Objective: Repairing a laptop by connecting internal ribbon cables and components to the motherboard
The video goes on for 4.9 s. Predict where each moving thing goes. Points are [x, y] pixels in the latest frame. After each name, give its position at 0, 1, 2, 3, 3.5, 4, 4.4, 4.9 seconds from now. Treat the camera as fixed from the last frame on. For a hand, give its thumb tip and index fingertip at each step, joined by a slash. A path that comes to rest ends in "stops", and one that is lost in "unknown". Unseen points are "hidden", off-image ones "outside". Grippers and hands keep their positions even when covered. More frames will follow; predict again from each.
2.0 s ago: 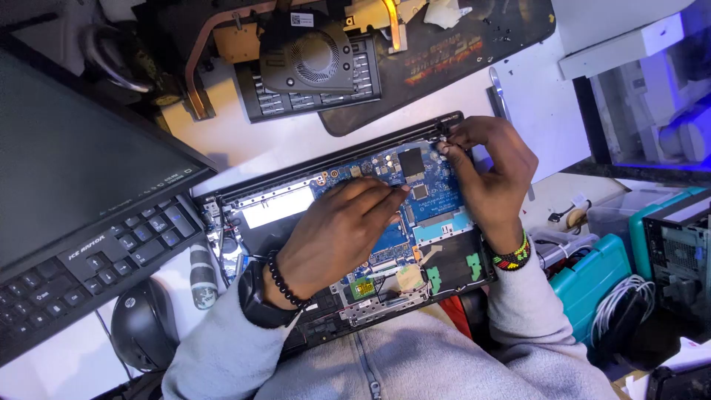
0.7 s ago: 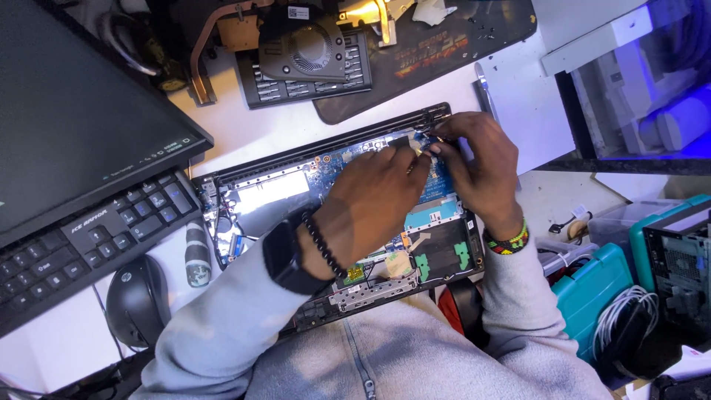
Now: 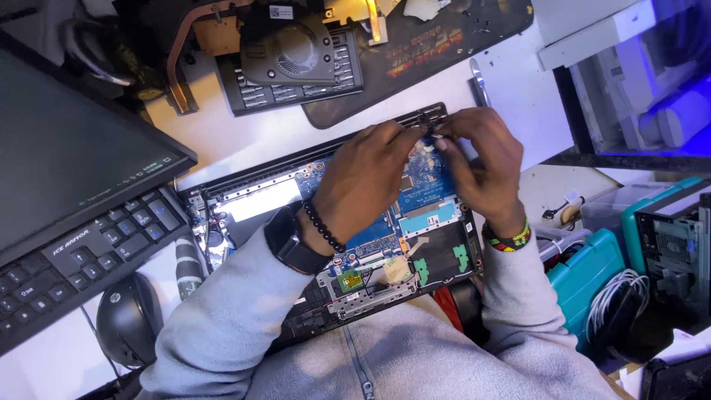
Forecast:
left hand: [405, 153]/[420, 132] [412, 147]/[419, 128] [409, 162]/[418, 137] [412, 161]/[420, 142] [414, 157]/[423, 143] [410, 162]/[420, 148] [412, 161]/[418, 145] [416, 170]/[429, 135]
right hand: [437, 139]/[442, 136] [422, 154]/[433, 142] [428, 154]/[428, 151] [428, 151]/[429, 147] [431, 153]/[428, 151] [448, 137]/[446, 131] [456, 138]/[442, 135] [469, 143]/[442, 133]

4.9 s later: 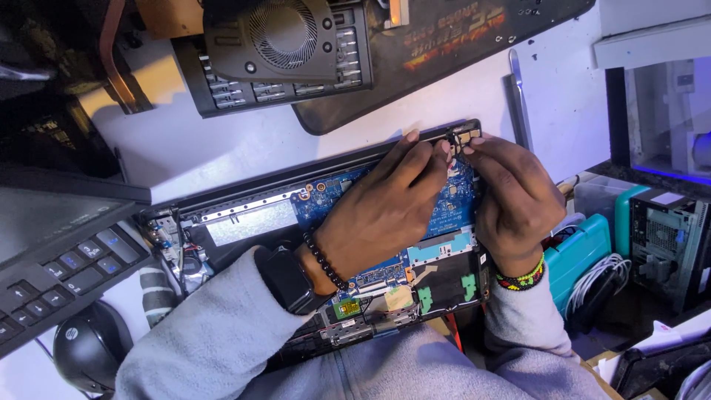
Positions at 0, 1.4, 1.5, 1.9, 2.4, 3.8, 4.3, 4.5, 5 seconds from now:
left hand: [430, 193]/[450, 151] [425, 196]/[443, 158] [425, 190]/[445, 159] [445, 199]/[446, 160] [441, 194]/[448, 169] [449, 174]/[445, 164] [452, 175]/[448, 167] [449, 170]/[448, 162] [452, 160]/[444, 160]
right hand: [502, 171]/[468, 152] [492, 188]/[476, 160] [492, 188]/[475, 157] [481, 192]/[466, 160] [469, 185]/[469, 163] [461, 173]/[461, 174] [458, 172]/[467, 167] [455, 167]/[464, 161] [459, 158]/[469, 159]

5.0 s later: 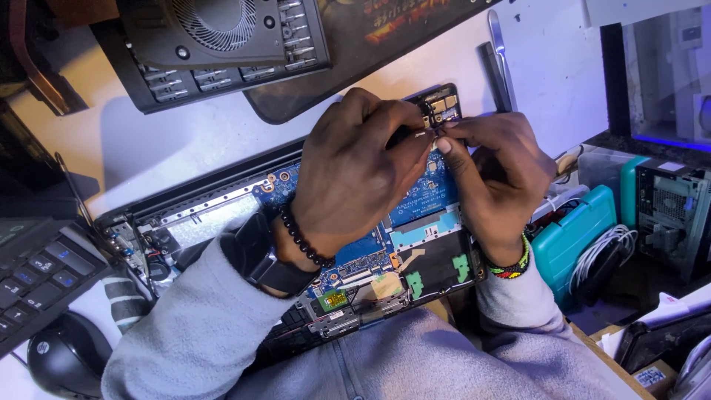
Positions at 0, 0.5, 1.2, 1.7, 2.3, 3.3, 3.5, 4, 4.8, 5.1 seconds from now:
thin black display cable with connector: [433, 124] [432, 122] [430, 126] [431, 126] [434, 127] [426, 149] [428, 146] [431, 139] [423, 138] [414, 129]
left hand: [431, 137]/[423, 137] [430, 133]/[420, 132] [417, 157]/[413, 149] [430, 152]/[414, 146] [425, 152]/[430, 143] [391, 287]/[359, 214] [391, 264]/[382, 202] [394, 245]/[393, 193] [406, 167]/[414, 147] [371, 148]/[389, 129]
right hand: [441, 134]/[452, 134] [454, 140]/[444, 129] [448, 145]/[446, 138] [447, 143]/[445, 135] [462, 149]/[445, 141] [425, 149]/[432, 124] [438, 145]/[427, 141] [449, 155]/[443, 155] [439, 151]/[440, 156] [425, 180]/[420, 150]

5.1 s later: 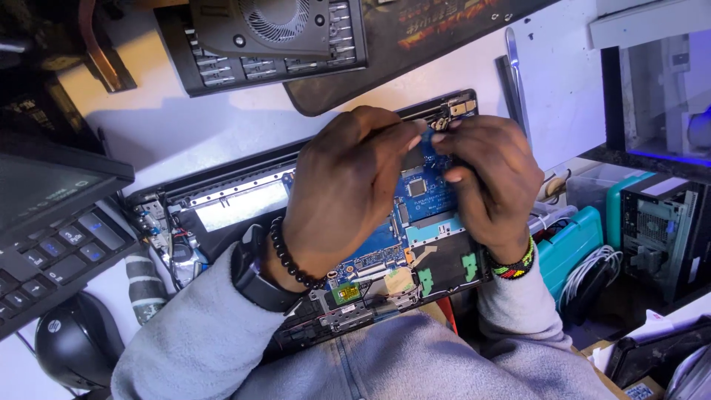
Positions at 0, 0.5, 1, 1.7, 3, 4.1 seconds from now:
thin black display cable with connector: [442, 126] [444, 125] [446, 125] [447, 122] [429, 148] [433, 141]
left hand: [405, 139]/[421, 124] [421, 148]/[426, 131] [396, 169]/[406, 164] [407, 146]/[410, 144] [409, 198]/[406, 159] [412, 176]/[423, 141]
right hand: [452, 171]/[445, 146] [435, 140]/[429, 133] [445, 155]/[444, 158] [449, 153]/[446, 154] [440, 141]/[443, 147] [455, 139]/[445, 144]

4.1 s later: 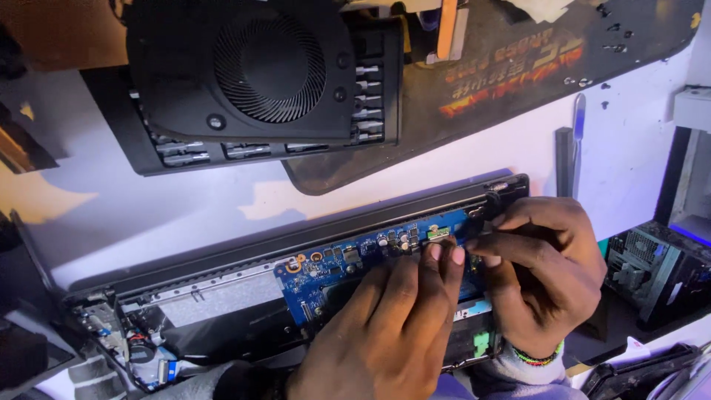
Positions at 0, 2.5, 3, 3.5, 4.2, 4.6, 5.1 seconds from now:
thin black display cable with connector: [467, 243] [445, 253] [444, 246] [439, 255] [448, 258] [448, 263] [461, 265]
right hand: [494, 241]/[478, 238] [457, 251]/[457, 254] [454, 258]/[451, 247] [460, 249]/[451, 251] [478, 254]/[461, 258] [453, 259]/[479, 238] [486, 253]/[521, 227]

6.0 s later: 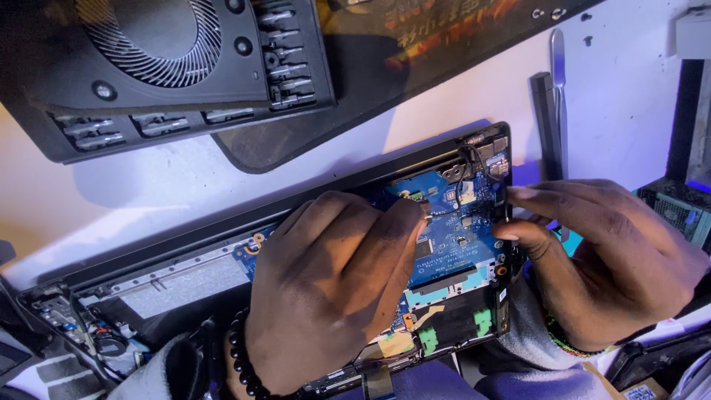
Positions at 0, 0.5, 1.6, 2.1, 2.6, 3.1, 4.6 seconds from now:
thin black display cable with connector: [454, 210] [454, 209] [426, 207] [445, 209] [442, 207] [443, 211] [431, 211]
left hand: [424, 226]/[417, 204] [420, 225]/[419, 203] [414, 242]/[417, 215] [421, 226]/[427, 206] [419, 232]/[423, 216] [433, 230]/[427, 220] [404, 242]/[407, 224]
right hand: [501, 219]/[527, 198] [493, 212]/[525, 197] [464, 229]/[446, 213] [490, 206]/[476, 215] [483, 204]/[468, 208] [485, 200]/[466, 208] [480, 215]/[461, 215]

